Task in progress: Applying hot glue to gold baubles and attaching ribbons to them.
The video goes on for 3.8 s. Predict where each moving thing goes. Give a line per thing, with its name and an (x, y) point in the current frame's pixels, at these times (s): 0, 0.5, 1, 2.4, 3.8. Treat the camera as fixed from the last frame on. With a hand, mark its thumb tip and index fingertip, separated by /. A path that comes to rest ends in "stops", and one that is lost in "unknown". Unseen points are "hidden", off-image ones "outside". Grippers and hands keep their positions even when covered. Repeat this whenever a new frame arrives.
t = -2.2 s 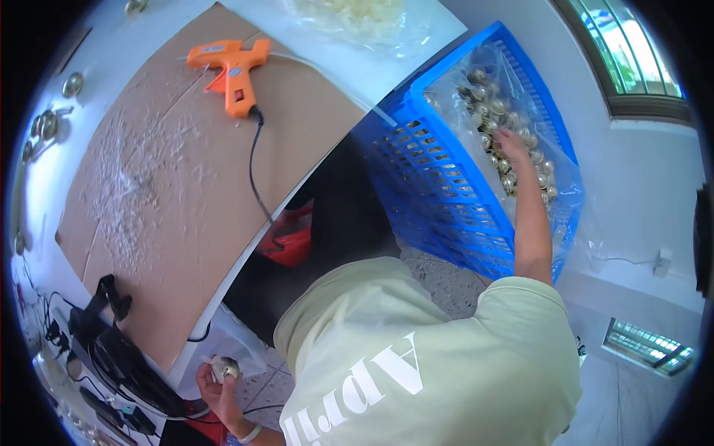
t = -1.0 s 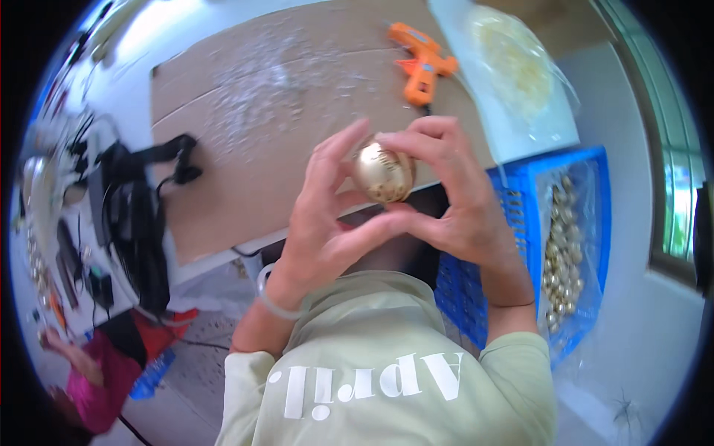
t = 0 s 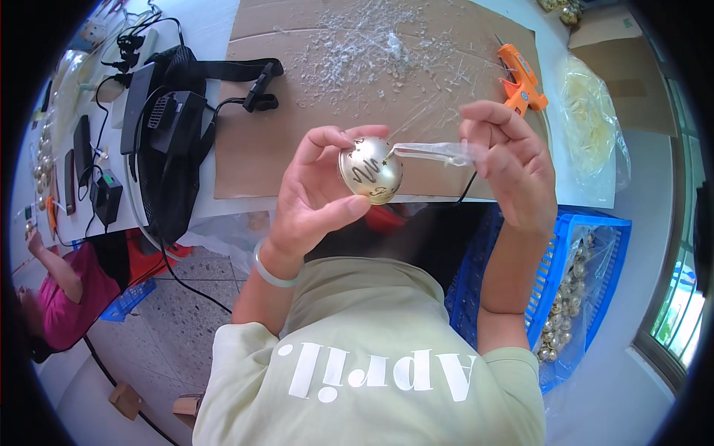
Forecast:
gold bauble: (370, 171) (388, 185) (389, 186) (397, 205) (379, 176)
left hand: (365, 199)/(360, 127) (400, 225)/(392, 144) (403, 216)/(394, 138) (414, 238)/(407, 172) (403, 207)/(379, 145)
right hand: (484, 146)/(471, 125) (496, 148)/(486, 142) (504, 152)/(487, 146) (494, 128)/(484, 126) (508, 99)/(531, 114)

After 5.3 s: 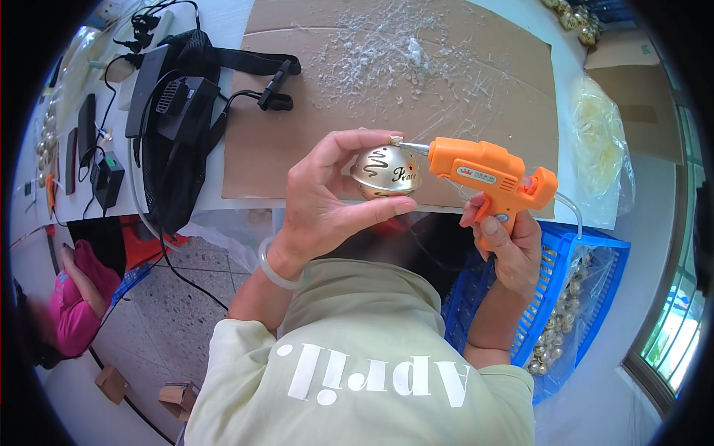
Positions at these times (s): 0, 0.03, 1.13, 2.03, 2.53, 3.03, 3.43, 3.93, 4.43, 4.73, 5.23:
orange hot glue gun: (491, 178) (491, 178) (492, 195) (527, 104) stops
sheer white ribbon bow: hidden hidden hidden hidden hidden hidden (588, 140) (608, 192) (528, 152) (464, 181) (407, 156)
right hand: (489, 217)/(478, 195) (488, 216)/(477, 194) (481, 225)/(491, 198) (598, 152)/(598, 151) (597, 161)/(591, 154) (580, 159)/(573, 147) (588, 138)/(599, 131) (608, 182)/(600, 171) (537, 157)/(529, 138) (471, 177)/(466, 161) (409, 169)/(419, 153)

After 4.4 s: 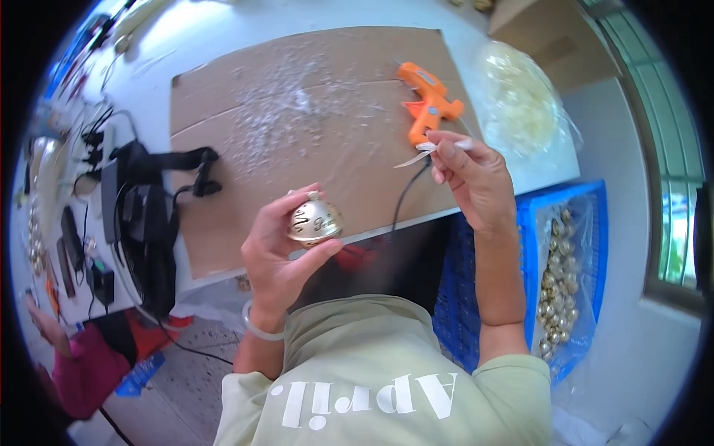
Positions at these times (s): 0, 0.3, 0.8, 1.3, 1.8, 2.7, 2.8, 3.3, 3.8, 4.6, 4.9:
gold bauble: (315, 223) (298, 216) (309, 227) (313, 227) (300, 216) (311, 230) (315, 234) (318, 239) (319, 235) stops
sheer white ribbon bow: (435, 147) (369, 203) (317, 201) (330, 208) (359, 215) (327, 223) (325, 222) (325, 217) (326, 211) stops
left hand: (336, 242)/(304, 192) (325, 233)/(287, 188) (338, 242)/(297, 203) (339, 245)/(302, 201) (328, 232)/(286, 190) (338, 248)/(303, 205) (341, 253)/(309, 210) (343, 255)/(312, 214) (343, 252)/(313, 208) stops
right hand: (444, 148)/(432, 133) (372, 198)/(366, 185) (321, 212)/(328, 194) (336, 217)/(348, 192) (368, 204)/(380, 188) (340, 224)/(340, 203) (337, 219)/(342, 193) (344, 214)/(348, 190) (355, 227)/(326, 219) (354, 226)/(331, 215) (359, 223)/(338, 214)

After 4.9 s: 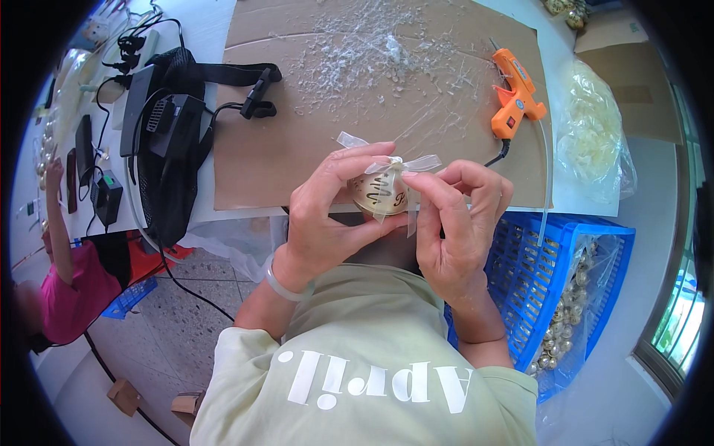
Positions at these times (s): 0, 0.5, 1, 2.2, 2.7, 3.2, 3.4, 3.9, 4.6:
gold bauble: (383, 190) (377, 186) (376, 196) (226, 235) hidden hidden hidden hidden hidden
gold bauble: hidden hidden hidden hidden (556, 282) (607, 270) (542, 227) (421, 178) (424, 210)
left hand: (402, 215)/(386, 159) (398, 217)/(378, 155) (399, 228)/(381, 165) (233, 243)/(217, 216) (302, 282)/(306, 247) (384, 274)/(406, 239) (471, 254)/(482, 183) (429, 212)/(413, 139) (415, 238)/(436, 175)
right hand: (429, 192)/(415, 176) (439, 188)/(423, 174) (425, 191)/(404, 178) (565, 289)/(568, 289) (550, 273)/(552, 272) (626, 275)/(607, 245) (591, 230)/(540, 183) (450, 192)/(482, 146) (490, 183)/(498, 172)

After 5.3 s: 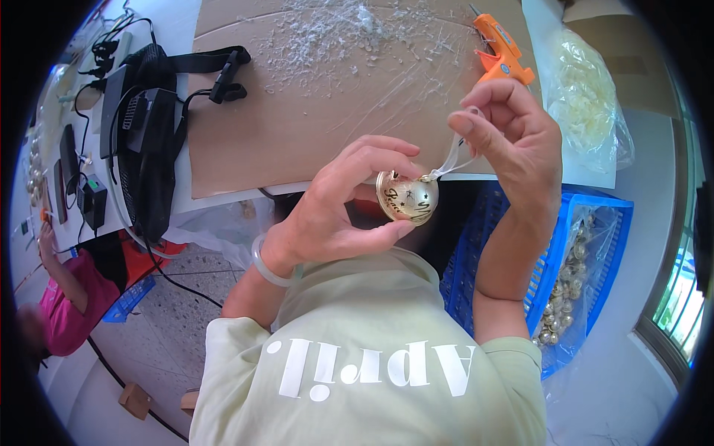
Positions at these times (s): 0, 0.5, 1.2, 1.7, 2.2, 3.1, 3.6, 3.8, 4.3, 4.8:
gold bauble: (407, 195) (400, 198) (356, 135) (353, 133) (354, 136) (355, 142) (357, 141) (339, 137) (347, 144) (362, 151)
orange hot glue gun: (502, 54) (502, 54) (545, 59) (487, 135) (467, 138) (475, 144) (498, 135) (510, 74) (488, 43) (488, 43)
left hand: (403, 225)/(414, 172) (398, 236)/(406, 172) (363, 163)/(344, 105) (359, 161)/(348, 102) unknown
right hand: (454, 112)/(463, 105) (417, 103)/(425, 102) (527, 86)/(528, 79) (486, 195)/(488, 141) (471, 190)/(470, 146) (477, 196)/(477, 154) (484, 181)/(497, 147) (502, 104)/(502, 90) (596, 126)/(596, 122) (597, 123)/(600, 120)

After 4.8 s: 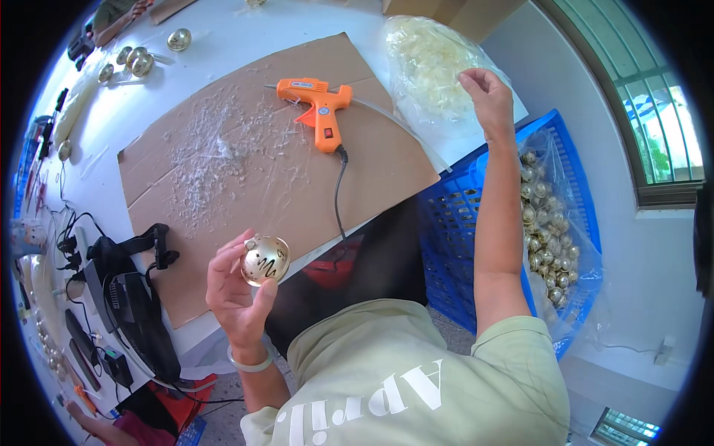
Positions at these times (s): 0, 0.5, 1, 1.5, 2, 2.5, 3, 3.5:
gold bauble: (263, 260) (268, 259) (246, 269) (219, 268) (226, 260) (253, 272) (261, 275) (254, 272)
sheer white ribbon bow: (459, 80) (383, 121) (301, 163) (286, 197) (269, 286) (259, 264) (259, 256) (250, 251)
left hand: (274, 282)/(242, 244) (279, 278)/(247, 242) (261, 285)/(225, 253) (233, 282)/(197, 253) (244, 274)/(208, 242) (272, 288)/(241, 255) (280, 291)/(247, 260) (275, 288)/(239, 255)
right hand: (459, 79)/(461, 73) (400, 114)/(392, 107) (309, 169)/(305, 155) (296, 191)/(283, 180) (290, 276)/(257, 270) (271, 260)/(239, 213) (269, 258)/(244, 199) (293, 250)/(252, 262)

